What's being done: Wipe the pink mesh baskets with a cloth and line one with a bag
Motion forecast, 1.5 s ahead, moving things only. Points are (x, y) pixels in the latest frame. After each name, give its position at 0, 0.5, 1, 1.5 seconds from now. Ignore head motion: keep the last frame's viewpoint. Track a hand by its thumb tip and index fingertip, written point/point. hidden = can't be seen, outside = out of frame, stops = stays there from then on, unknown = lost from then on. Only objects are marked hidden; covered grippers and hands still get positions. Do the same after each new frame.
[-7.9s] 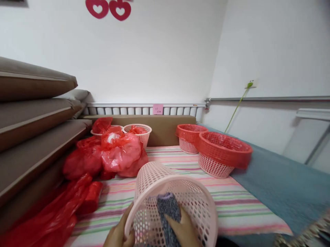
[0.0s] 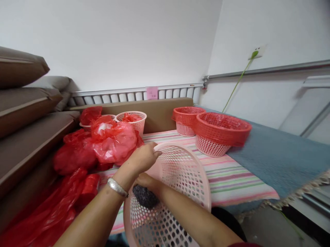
pink mesh basket: (169, 196) (176, 205) (170, 201) (169, 177)
dark gray cloth: hidden hidden (154, 199) (174, 167)
left hand: (161, 151)/(159, 147) (173, 163)/(170, 153) (157, 159)/(157, 156) (144, 148)/(144, 148)

